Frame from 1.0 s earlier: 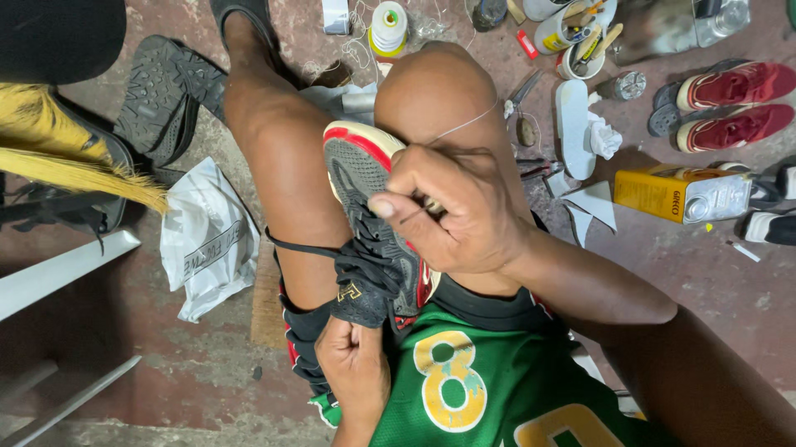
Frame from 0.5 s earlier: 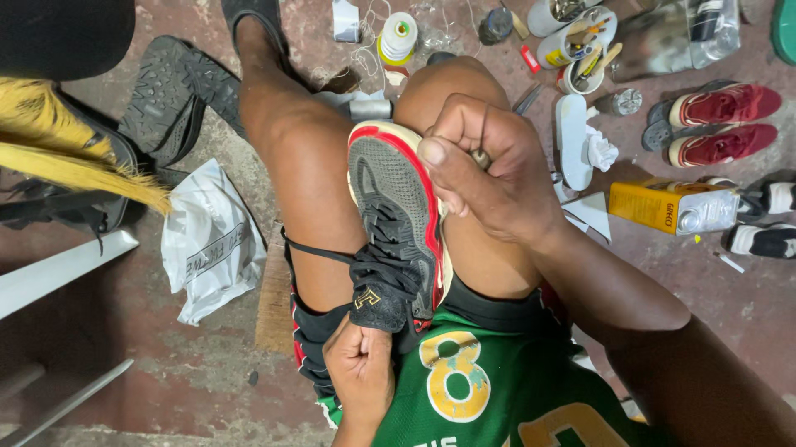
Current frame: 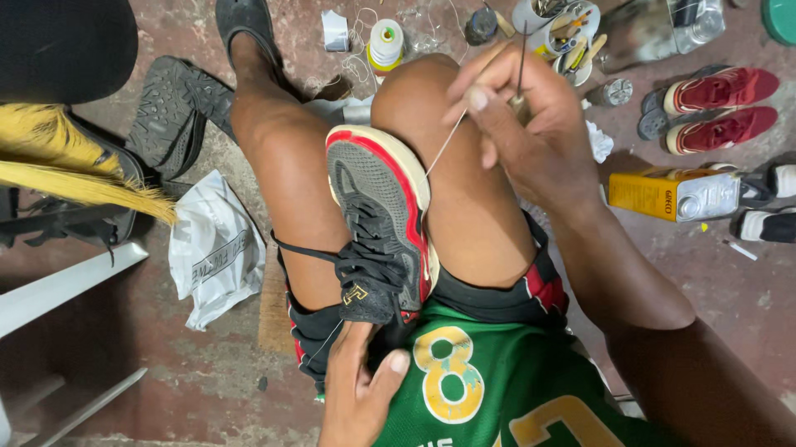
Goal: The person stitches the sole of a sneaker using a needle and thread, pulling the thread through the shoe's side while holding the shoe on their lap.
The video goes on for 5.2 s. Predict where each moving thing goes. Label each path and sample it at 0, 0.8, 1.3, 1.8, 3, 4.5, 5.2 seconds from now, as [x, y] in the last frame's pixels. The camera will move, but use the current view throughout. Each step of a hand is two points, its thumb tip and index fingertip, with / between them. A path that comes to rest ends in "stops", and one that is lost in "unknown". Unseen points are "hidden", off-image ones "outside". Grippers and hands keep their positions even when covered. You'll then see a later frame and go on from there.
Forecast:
gray, red and cream sneaker: [377, 223] [381, 219] hidden hidden [384, 216] [393, 217] [376, 205]
wooden-handled stitching awl: [519, 102] [480, 119] [454, 180] [452, 179] [422, 169] hidden [528, 185]
white stitching thread: [445, 144] [455, 137] [461, 133] [461, 133] [461, 133] [461, 133] [359, 300]
left hand: [398, 350]/[384, 302] [318, 251]/[355, 210] unknown
right hand: [464, 102]/[467, 110] [441, 135]/[425, 93] [484, 215]/[466, 181] [482, 208]/[455, 177] [486, 207]/[438, 168] [454, 203]/[436, 186] [372, 262]/[385, 247]

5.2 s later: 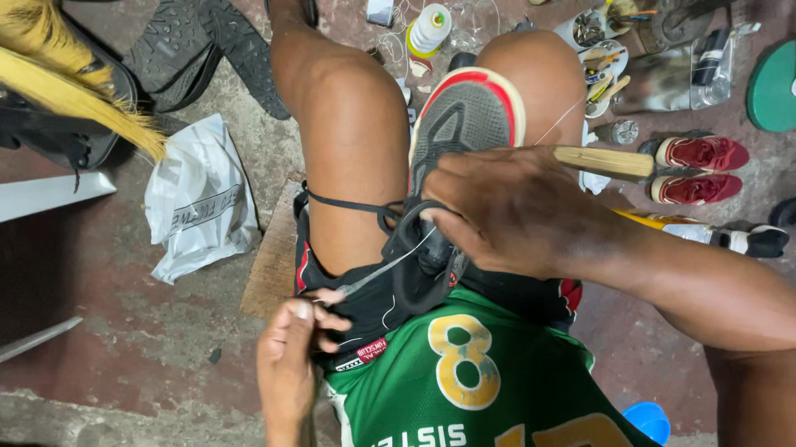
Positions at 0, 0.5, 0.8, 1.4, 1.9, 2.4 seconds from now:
gray, red and cream sneaker: [450, 161] [465, 158] [488, 145] [459, 140] [402, 150] [419, 216]
wooden-handled stitching awl: [597, 161] [597, 161] [597, 161] [597, 161] [597, 161] [578, 183]
white stitching thread: [386, 266] [418, 244] [444, 263] [553, 123] [544, 78] [554, 147]
left hand: [302, 303]/[318, 305] [383, 280]/[371, 278] [372, 308]/[384, 312] [428, 237]/[422, 223] [429, 218]/[422, 193] [437, 257]/[434, 219]
right hand: [431, 223]/[449, 209] [452, 197]/[459, 185] [455, 194]/[468, 175] [425, 216]/[444, 205] [421, 250]/[436, 220] [582, 206]/[570, 178]

